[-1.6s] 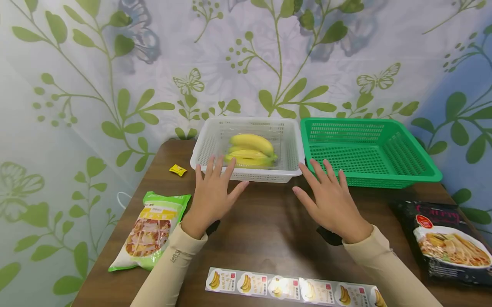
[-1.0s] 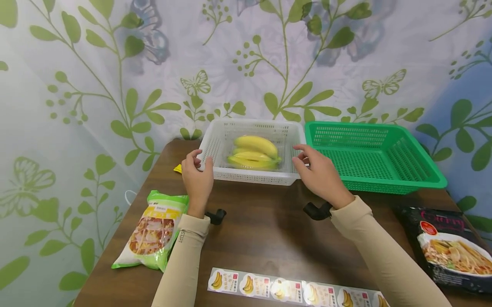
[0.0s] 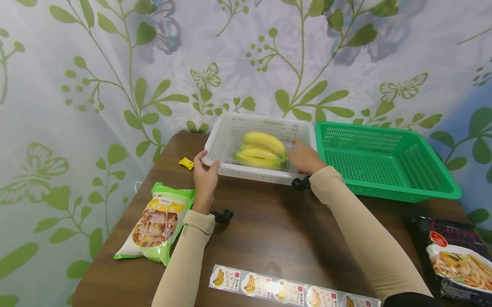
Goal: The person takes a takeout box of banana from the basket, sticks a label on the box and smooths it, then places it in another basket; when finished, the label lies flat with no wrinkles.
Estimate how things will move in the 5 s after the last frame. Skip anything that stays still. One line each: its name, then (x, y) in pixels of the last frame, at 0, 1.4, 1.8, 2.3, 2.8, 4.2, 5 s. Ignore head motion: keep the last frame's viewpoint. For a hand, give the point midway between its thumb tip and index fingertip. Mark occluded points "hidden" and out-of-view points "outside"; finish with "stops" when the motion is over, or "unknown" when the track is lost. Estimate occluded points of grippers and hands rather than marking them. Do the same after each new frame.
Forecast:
clear plastic box of bananas: (261, 150) (256, 149) (257, 148) (258, 147) (262, 145) (287, 155) (290, 200)
right hand: (294, 144) (286, 144) (287, 143) (288, 140) (293, 138) (331, 155) (343, 203)

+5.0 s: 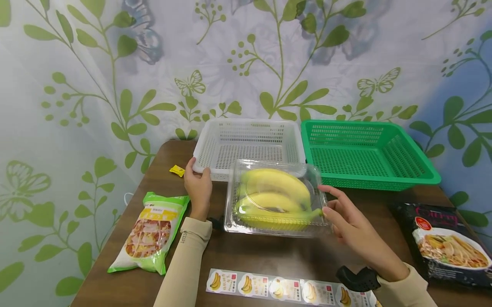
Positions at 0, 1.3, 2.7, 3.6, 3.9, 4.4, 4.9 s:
clear plastic box of bananas: (275, 198) (289, 223) (289, 219) stops
left hand: (203, 162) (203, 162) (203, 162) (194, 162) (185, 158) (206, 202) (223, 261)
right hand: (326, 197) (332, 224) (330, 218) (354, 217) (319, 234) (295, 259) (258, 280)

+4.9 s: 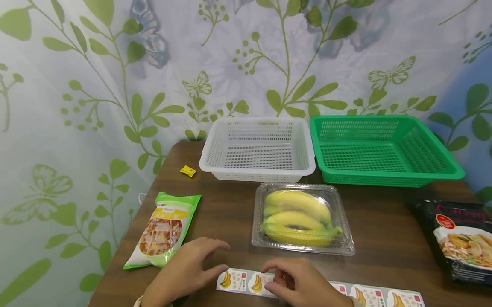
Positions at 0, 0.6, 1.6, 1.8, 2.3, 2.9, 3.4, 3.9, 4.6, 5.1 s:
left hand: (231, 260) (237, 282) (233, 286) (232, 286) (231, 288) (226, 284) (225, 278) (230, 281) (234, 286) (232, 291)

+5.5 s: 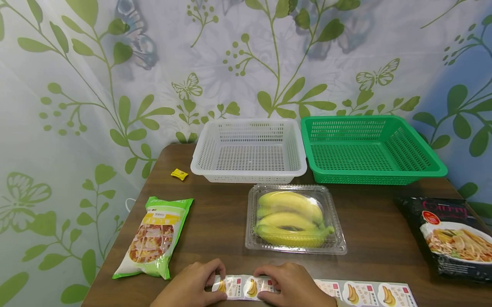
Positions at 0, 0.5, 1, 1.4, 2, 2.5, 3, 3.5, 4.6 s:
banana sticker label: (230, 287) (230, 289) (229, 287) (229, 289) (229, 289) (230, 290) (232, 284) (230, 279) (237, 248)
left hand: (229, 291) (232, 292) (239, 290) (238, 292) (238, 292) (237, 282) (229, 280) (228, 276) (238, 245)
right hand: (259, 288) (259, 288) (259, 288) (259, 288) (259, 288) (258, 289) (258, 289) (258, 289) (318, 243)

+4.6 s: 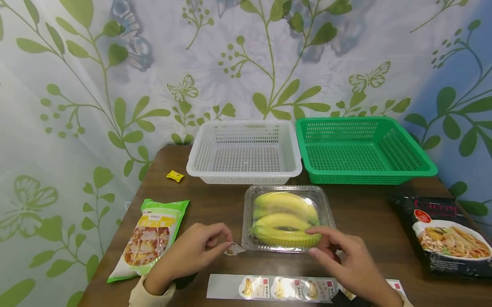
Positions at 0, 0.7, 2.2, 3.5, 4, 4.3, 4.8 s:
banana sticker label: (234, 249) (255, 229) (285, 210) stops
left hand: (234, 246) (258, 224) (296, 204) (298, 200) (266, 200) (249, 200) (254, 210)
right hand: (314, 243) (334, 213) (329, 214) stops

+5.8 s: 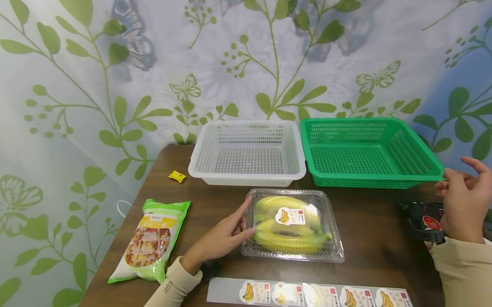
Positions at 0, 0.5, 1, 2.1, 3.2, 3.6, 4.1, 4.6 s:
clear plastic box of bananas: (291, 224) (291, 225) (291, 224) (294, 223) (312, 231) (318, 240) (328, 216) (343, 186)
banana sticker label: (290, 217) (290, 217) (290, 217) (292, 215) (311, 218) (318, 222) (323, 198) (339, 173)
left hand: (256, 214) (256, 214) (256, 214) (263, 217) (275, 208) (276, 201) (279, 187) (294, 167)
right hand: (460, 163) (461, 170) (445, 172) stops

